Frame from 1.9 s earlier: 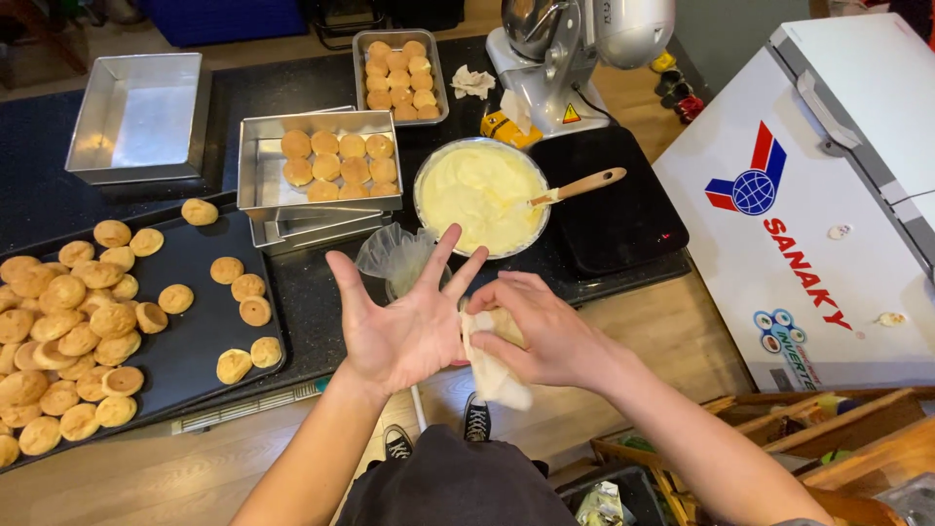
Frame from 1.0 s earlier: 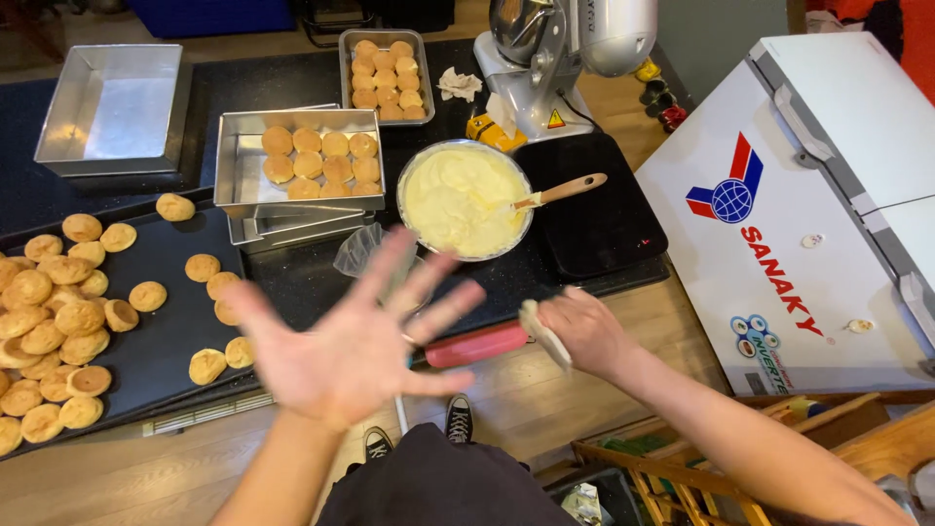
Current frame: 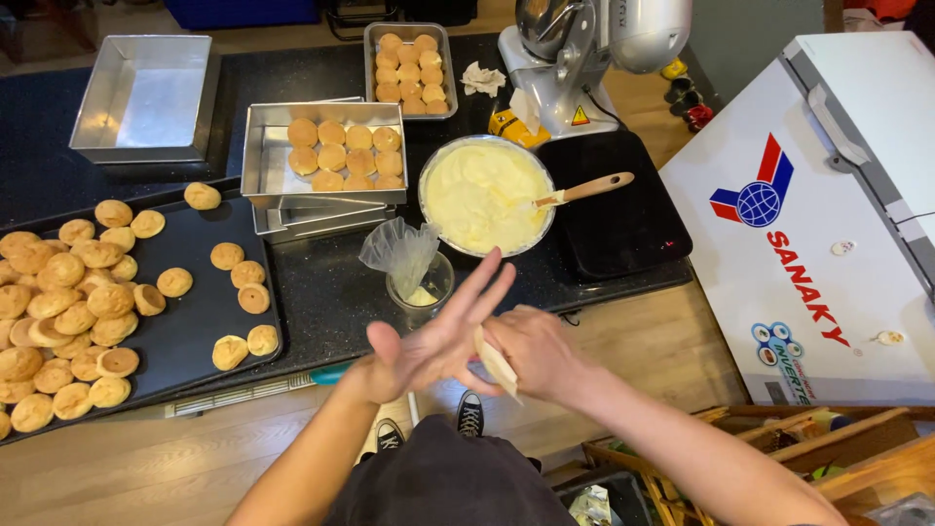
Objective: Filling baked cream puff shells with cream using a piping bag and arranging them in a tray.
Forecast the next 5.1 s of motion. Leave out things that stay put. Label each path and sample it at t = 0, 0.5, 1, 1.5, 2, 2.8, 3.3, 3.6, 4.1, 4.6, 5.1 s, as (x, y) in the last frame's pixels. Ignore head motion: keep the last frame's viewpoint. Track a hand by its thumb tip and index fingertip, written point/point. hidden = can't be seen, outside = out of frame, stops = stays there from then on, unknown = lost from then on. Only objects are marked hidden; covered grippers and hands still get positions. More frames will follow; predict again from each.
white paper tissue: (497, 364) (544, 317) (466, 359) (546, 357) (530, 295) (556, 265) (540, 250) (540, 250) (540, 260) (428, 255) (412, 249)
clear plastic piping bag: (402, 256) (402, 256) (402, 256) (402, 256) (402, 256) (402, 256) (402, 254) (418, 306) (398, 294) (331, 292) (330, 290)
left hand: (376, 327)/(496, 254) (305, 335)/(465, 257) (386, 343)/(475, 258) (369, 248)/(392, 219) (440, 311)/(485, 301) (446, 343)/(442, 328) (400, 286)/(378, 255) (407, 308)/(398, 296) (386, 309)/(383, 297) (334, 298)/(325, 299) (329, 298)/(324, 299)
right hand: (469, 355)/(484, 353) (525, 313)/(531, 318) (460, 349)/(467, 371) (542, 363)/(538, 388) (514, 297)/(500, 304) (546, 273)/(539, 279) (538, 279)/(546, 277) (465, 286)/(454, 283) (530, 278)/(530, 262) (430, 262)/(433, 248) (425, 268)/(418, 245)

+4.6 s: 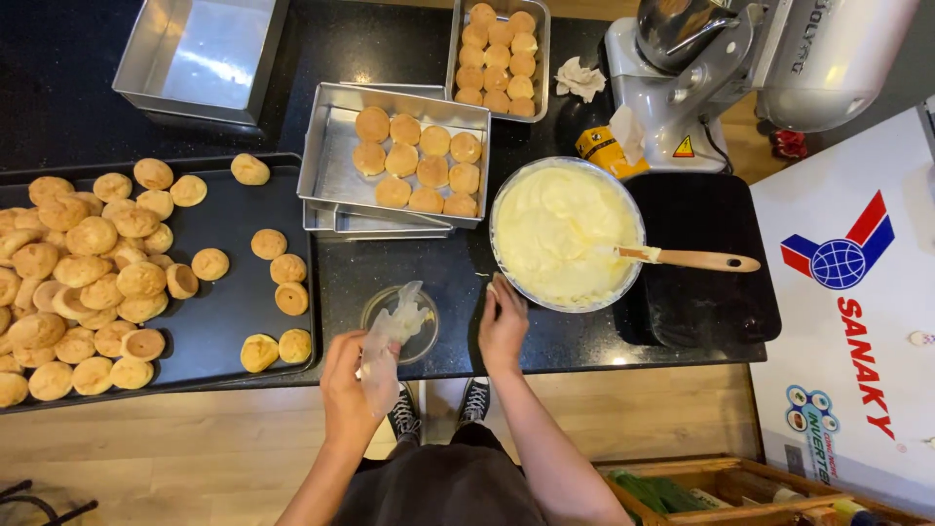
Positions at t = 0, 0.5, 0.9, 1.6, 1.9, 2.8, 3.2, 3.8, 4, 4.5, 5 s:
white paper tissue: (492, 292) (475, 276) (481, 268) (482, 297) (474, 294) (622, 313) (628, 303) stops
clear plastic piping bag: (390, 343) (390, 342) (390, 340) (393, 344) (395, 345) (449, 331) (462, 331) (491, 328) (498, 334) (482, 367) (460, 350)
left hand: (391, 349)/(382, 347) (387, 350)/(381, 348) (383, 349)/(377, 352) (386, 357)/(381, 361) (388, 357)/(381, 358) (444, 371)/(439, 351) (438, 349)/(412, 307) (409, 320)/(412, 313) (411, 342)/(413, 336) (388, 349)/(400, 347) (383, 320)/(396, 329)
right hand: (491, 296)/(497, 279) (481, 295)/(479, 268) (477, 289)/(476, 265) (492, 299)/(496, 288) (480, 315)/(469, 293) (617, 323)/(622, 320) (566, 339)/(571, 299) (564, 332)/(562, 314) (580, 326)/(571, 318) (568, 378)/(556, 362) (522, 339)/(513, 336)

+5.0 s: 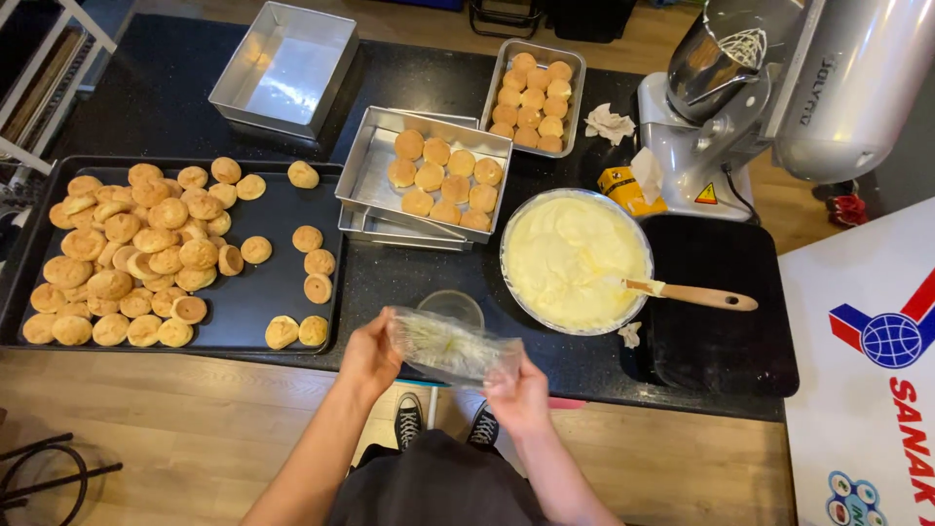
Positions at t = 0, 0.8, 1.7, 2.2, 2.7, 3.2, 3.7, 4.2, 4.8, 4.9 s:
clear plastic piping bag: (453, 349) (445, 324) (462, 338) (465, 315) (487, 314) (496, 346) (500, 352) (465, 339) stops
clear cup: (449, 320) (449, 320) (461, 342) (468, 322) (483, 323) (486, 356) (489, 364) (457, 350) (464, 347) (461, 343)
wooden-handled spatula: (688, 294) (688, 294) (643, 295) (652, 292) (678, 263) (549, 330) (540, 346) (633, 323) (637, 298) (638, 300)
left hand: (387, 310)/(396, 319) (442, 364)/(410, 354) (476, 362)/(446, 316) (493, 346)/(461, 299) (503, 350)/(472, 297) (508, 380)/(476, 319) (509, 407)/(481, 332) (483, 392)/(457, 327) (489, 383)/(456, 317) (487, 373)/(456, 315)
right hand: (514, 347)/(505, 342) (718, 331)/(727, 328) (646, 282)/(680, 304) (673, 287)/(698, 319) (711, 257)/(735, 279) (549, 333)/(602, 320) (565, 348)/(581, 362) (669, 338)/(705, 338) (639, 293)/(661, 313) (650, 295)/(669, 319)

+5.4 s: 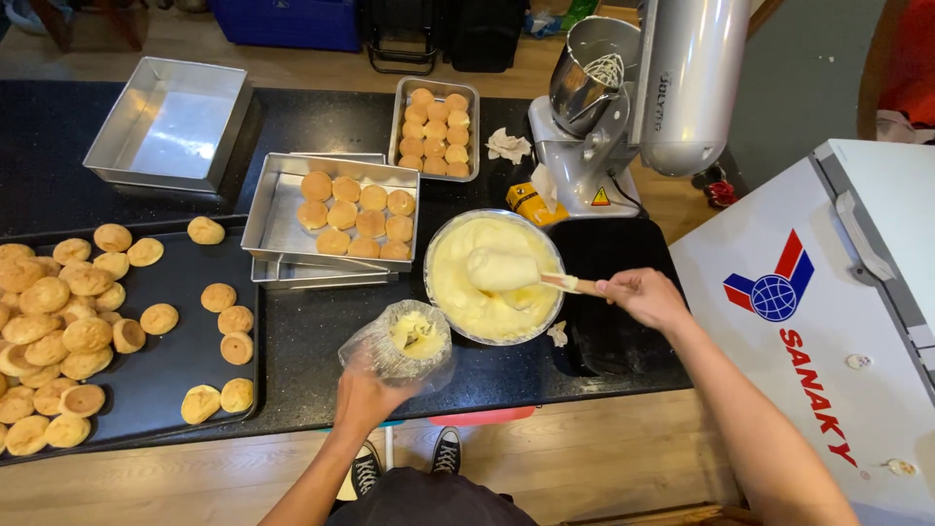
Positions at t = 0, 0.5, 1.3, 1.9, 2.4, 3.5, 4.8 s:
clear plastic piping bag: (403, 345) (424, 361) (397, 369) (399, 364) (407, 346) (400, 377) (409, 356)
clear cup: (400, 355) (414, 372) (395, 385) (395, 378) (404, 359) (402, 399) (403, 370)
wooden-handled spatula: (579, 285) (494, 314) (551, 286) (549, 305) (573, 292) (528, 335) (580, 290)
left hand: (427, 384)/(385, 336) (448, 385)/(414, 339) (423, 416)/(376, 366) (428, 407)/(386, 354) (423, 392)/(393, 345) (432, 429)/(402, 388) (427, 397)/(401, 353)
right hand: (597, 282)/(608, 302) (510, 306)/(544, 294) (576, 282)/(612, 270) (557, 299)/(589, 315) (600, 297)/(604, 310) (556, 331)/(581, 322) (619, 299)/(616, 306)

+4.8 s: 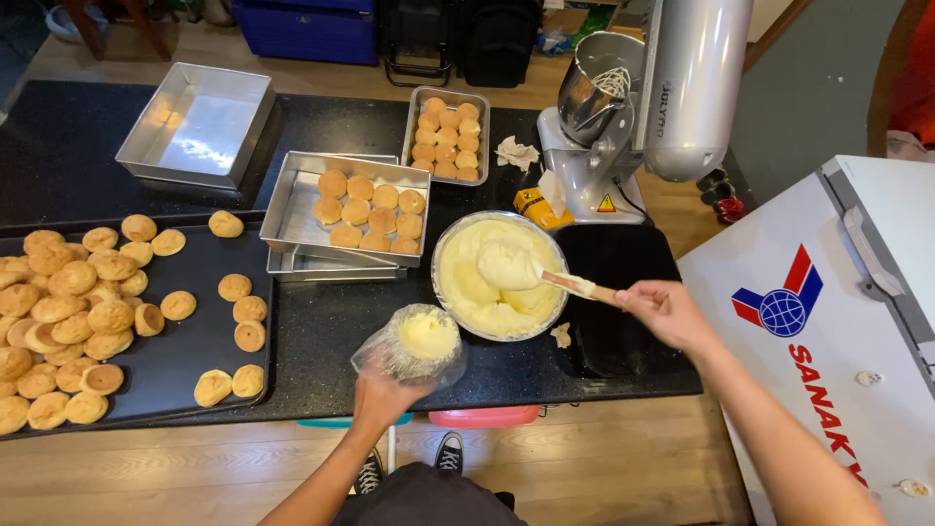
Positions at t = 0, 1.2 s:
clear plastic piping bag: (416, 346) (434, 368)
clear cup: (411, 359) (426, 379)
wooden-handled spatula: (584, 288) (549, 299)
left hand: (433, 386)/(409, 344) (447, 405)/(415, 348)
right hand: (622, 298)/(620, 304) (550, 296)/(583, 311)

